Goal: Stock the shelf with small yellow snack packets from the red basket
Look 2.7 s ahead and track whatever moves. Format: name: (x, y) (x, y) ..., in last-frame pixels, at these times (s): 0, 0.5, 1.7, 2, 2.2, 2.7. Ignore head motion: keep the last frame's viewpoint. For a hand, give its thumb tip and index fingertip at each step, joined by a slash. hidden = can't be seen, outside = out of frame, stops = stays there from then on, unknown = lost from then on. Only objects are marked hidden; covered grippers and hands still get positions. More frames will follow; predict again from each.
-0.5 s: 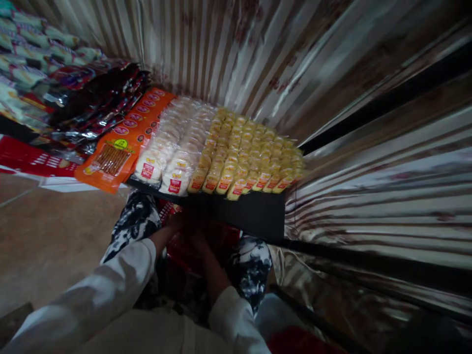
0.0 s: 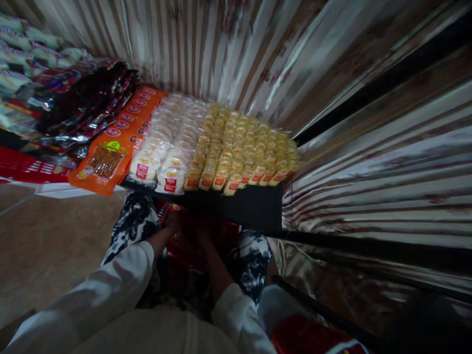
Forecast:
small yellow snack packet: hidden (192, 216) (241, 212) (282, 181) (285, 176) hidden
right hand: (196, 222)/(192, 217) (208, 229)/(205, 221) (267, 225)/(265, 212) (268, 212)/(276, 195) (265, 198)/(274, 185) (261, 197)/(268, 180)

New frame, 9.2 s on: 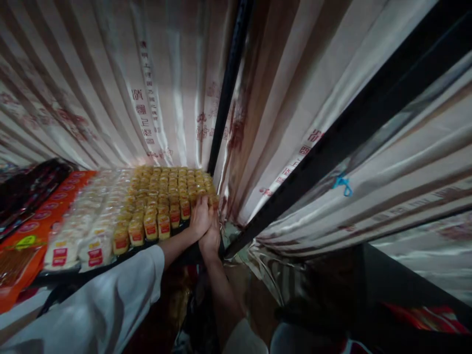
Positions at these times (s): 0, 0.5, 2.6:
small yellow snack packet: (212, 202) (212, 203) (203, 211)
left hand: (210, 208)/(210, 197) (209, 215)/(215, 211) unknown
right hand: (205, 222)/(210, 208) (206, 223)/(207, 212) (164, 296)/(158, 283)

